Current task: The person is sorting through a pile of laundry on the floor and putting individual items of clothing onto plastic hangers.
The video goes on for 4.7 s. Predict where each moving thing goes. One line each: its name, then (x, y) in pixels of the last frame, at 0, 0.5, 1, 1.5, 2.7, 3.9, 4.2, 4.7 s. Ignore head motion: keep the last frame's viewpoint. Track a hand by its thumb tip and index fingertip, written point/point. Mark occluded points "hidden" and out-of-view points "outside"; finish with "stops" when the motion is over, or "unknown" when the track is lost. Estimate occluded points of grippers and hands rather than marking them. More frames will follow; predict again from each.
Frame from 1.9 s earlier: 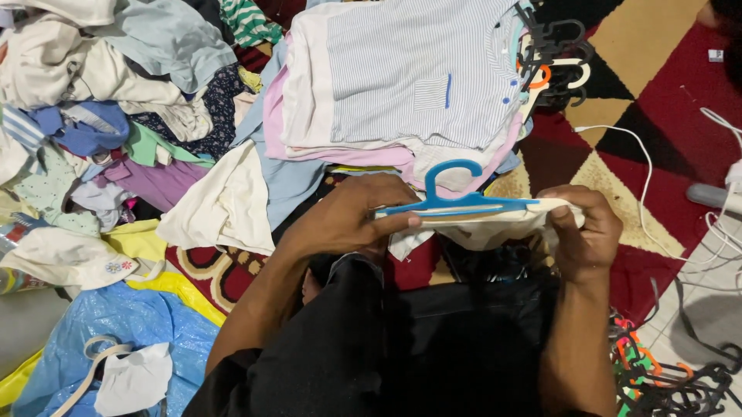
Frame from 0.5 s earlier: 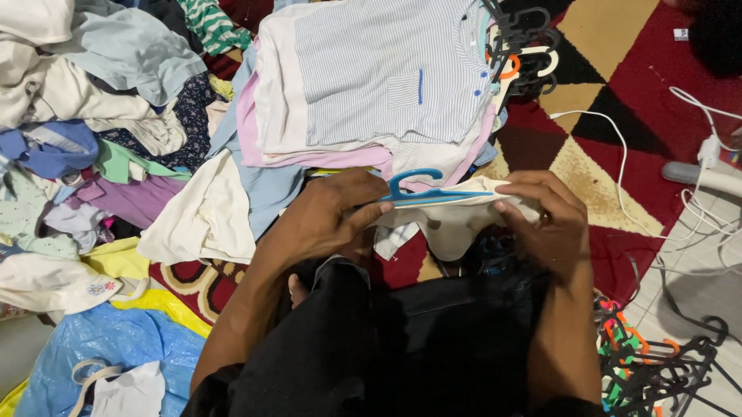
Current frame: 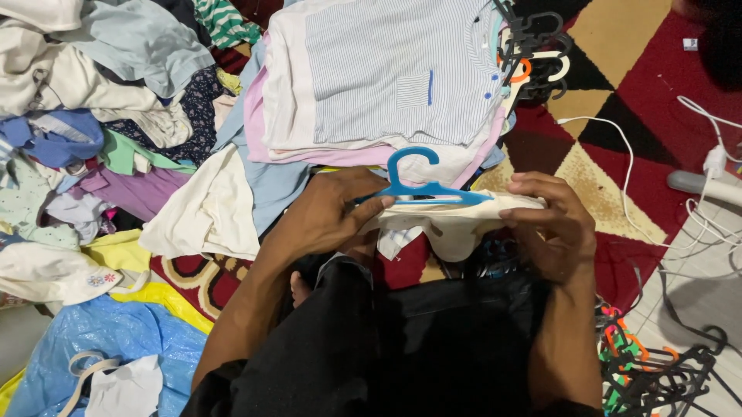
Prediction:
blue plastic hanger: (417, 191) (426, 199) (430, 205) (419, 198) outside outside (76, 17) (86, 1)
cream printed T-shirt: (458, 225) (442, 231) (434, 235) (435, 231) (275, 76) (155, 79) (179, 96) (175, 83)
left hand: (383, 202)/(396, 195) (391, 210)/(402, 206) (393, 212)/(402, 209) (387, 211)/(392, 205) outside outside outside outside
right hand: (504, 215)/(501, 211) (490, 203)/(492, 196) (477, 212)/(480, 206) (488, 210)/(487, 199) (491, 197)/(490, 191) (346, 126)/(356, 105) (326, 133)/(322, 129) (323, 173)/(316, 150)

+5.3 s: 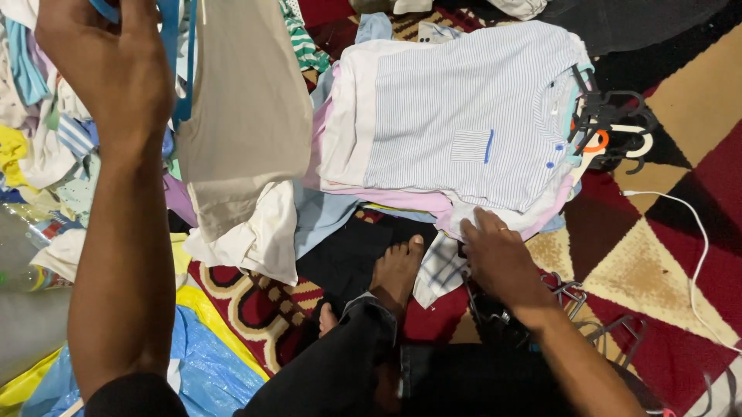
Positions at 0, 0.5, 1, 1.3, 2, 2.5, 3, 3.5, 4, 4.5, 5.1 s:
blue plastic hanger: (174, 41) (288, 16) (586, 21) (624, 71) (630, 104) (590, 113) stops
cream printed T-shirt: (246, 116) (302, 101) (449, 110) (482, 118) (489, 120) stops
small white shirt: (257, 237) (257, 237) (257, 237) (257, 237) (257, 237) (257, 237) (237, 234) (235, 223) (364, 265) (441, 220) (497, 250)
left hand: outside/(141, 0) outside (549, 27)/(551, 4) (589, 53)/(586, 40) (603, 100)/(621, 70) (219, 199)/(218, 194) (212, 230)/(210, 233) (189, 161)/(193, 154) (307, 199)/(320, 158) (385, 161)/(393, 132) (493, 197)/(496, 157)
right hand: (471, 251)/(468, 220) (503, 228)/(520, 204) (540, 214)/(547, 208) (510, 215)/(515, 208) (519, 213)/(519, 211) (478, 244)/(502, 255) (467, 249)/(483, 254) (460, 256)/(468, 256) (442, 268)/(444, 236) (472, 251)/(497, 246) (518, 231)/(519, 206)

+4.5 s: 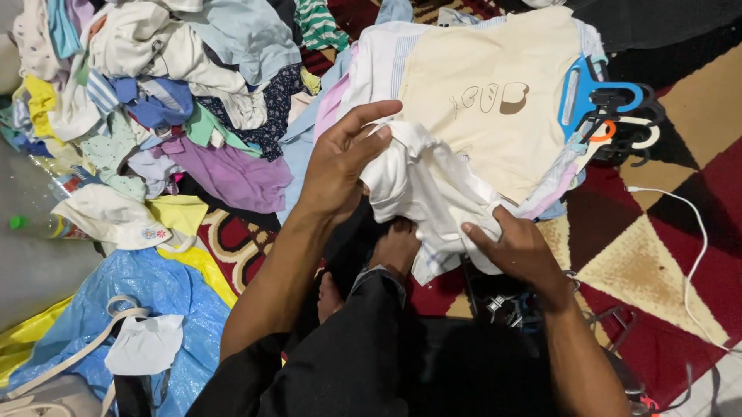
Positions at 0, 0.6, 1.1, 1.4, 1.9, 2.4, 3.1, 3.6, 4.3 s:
small white shirt: (435, 191) (487, 228) (487, 232) (483, 232) (462, 255) (511, 248) (492, 234) (507, 269) (503, 271)
left hand: (386, 131)/(396, 105) (486, 173)/(493, 139) (456, 222)/(463, 212) (441, 201)/(451, 200) (476, 258)/(491, 253) (448, 257)/(458, 239) (410, 184)/(418, 177) (466, 244)/(472, 240) (483, 280)/(497, 279)
right hand: (465, 234)/(491, 233) (511, 218)/(515, 194) (477, 242)/(499, 204) (503, 254)/(517, 258) (481, 279)/(475, 224) (578, 238)/(579, 245) (589, 237)/(589, 221) (642, 269)/(647, 259) (595, 297)/(614, 286)

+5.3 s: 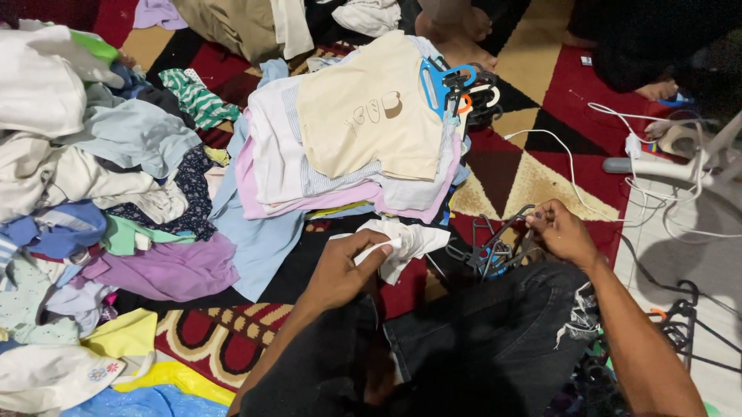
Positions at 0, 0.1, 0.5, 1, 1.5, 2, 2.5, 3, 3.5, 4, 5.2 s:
small white shirt: (403, 242) (402, 242) (384, 234) (370, 236) (359, 259) (364, 264) (376, 270) (391, 279) (365, 239) (356, 252) (430, 217)
black plastic hanger: (506, 237) (505, 237) (493, 234) (479, 230) (468, 227) (508, 191) (533, 189) (445, 151) (355, 79) (389, 107) (339, 111)
left hand: (387, 250)/(394, 248) (385, 250)/(393, 246) (339, 230)/(344, 223) (340, 228)/(343, 221) (344, 238)/(349, 230) (349, 247)/(350, 229) (374, 248)/(367, 214) (394, 240)/(392, 262) (299, 170)/(330, 189) (325, 172)/(349, 193) (312, 166)/(336, 157)
right hand: (525, 223)/(535, 219) (527, 222)/(536, 217) (505, 231)/(502, 225) (456, 241)/(461, 220) (482, 210)/(485, 185) (537, 132)/(543, 100) (592, 118)/(625, 74) (486, 153)/(502, 104) (381, 259)/(373, 189) (381, 238)/(372, 198) (430, 177)/(430, 173)

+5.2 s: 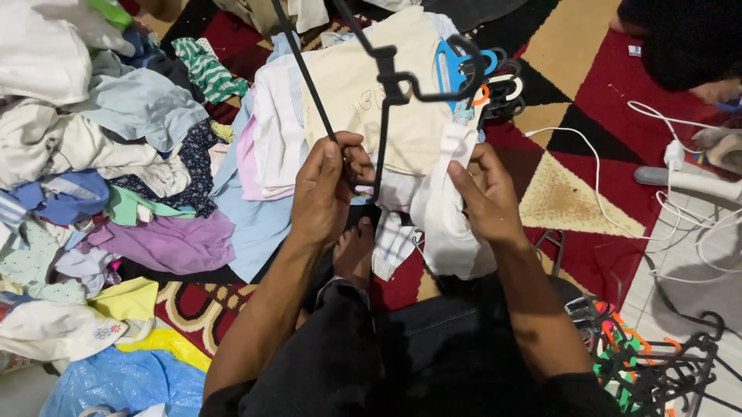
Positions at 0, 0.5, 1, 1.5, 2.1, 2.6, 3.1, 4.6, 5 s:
small white shirt: (450, 208) (404, 216) (404, 230) (414, 220) (438, 190) (446, 187) (448, 194) (467, 182) (459, 190)
black plastic hanger: (365, 87) (406, 141) (386, 168) (400, 128) (383, 141) (350, 169) (327, 145) (450, 209) (428, 207)
left hand: (331, 144)/(357, 136) (368, 166)/(386, 158) (404, 182)/(407, 162) (392, 209)/(371, 157) (383, 194)/(393, 186) (367, 219)/(378, 203) (332, 196)/(351, 182) (410, 250)/(403, 250) (401, 239)/(389, 244)
right hand: (455, 167)/(455, 162) (416, 189)/(427, 188) (403, 188)/(413, 171) (419, 183)/(425, 167) (472, 159)/(469, 152) (488, 153)/(485, 156) (481, 156)/(481, 157) (533, 140)/(534, 149) (515, 137)/(522, 146)

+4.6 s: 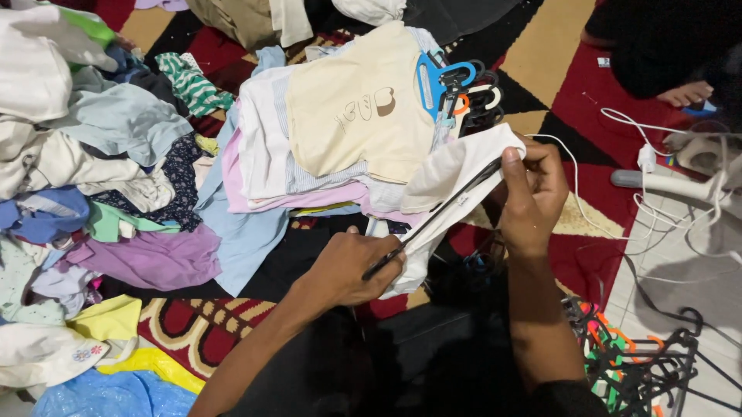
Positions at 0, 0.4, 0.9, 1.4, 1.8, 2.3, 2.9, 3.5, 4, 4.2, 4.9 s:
small white shirt: (450, 191) (443, 199) (410, 224) (408, 215) (401, 233) (412, 222) (402, 218) (397, 219) (395, 225) stops
black plastic hanger: (435, 218) (414, 217) (395, 227) (367, 216) (380, 225) (433, 176) (425, 170) (418, 174) (397, 176) (391, 181) (395, 176)
left hand: (398, 260)/(391, 260) (389, 249)/(377, 254) (385, 246)/(371, 257) (366, 226)/(366, 219) (371, 239)/(375, 227) (327, 233)/(320, 201) (331, 230)/(314, 194) (310, 214)/(310, 197) (305, 214)/(314, 202) (307, 217)/(316, 203) (313, 216)/(316, 190)
right hand: (510, 149)/(511, 157) (493, 146)/(500, 155) (433, 173)/(442, 176) (473, 168)/(482, 150) (439, 216)/(429, 201) (483, 178)/(487, 173) (481, 177)/(482, 171) (473, 186)/(473, 178) (472, 192)/(467, 184) (468, 196)/(464, 188) (460, 192)/(459, 180)

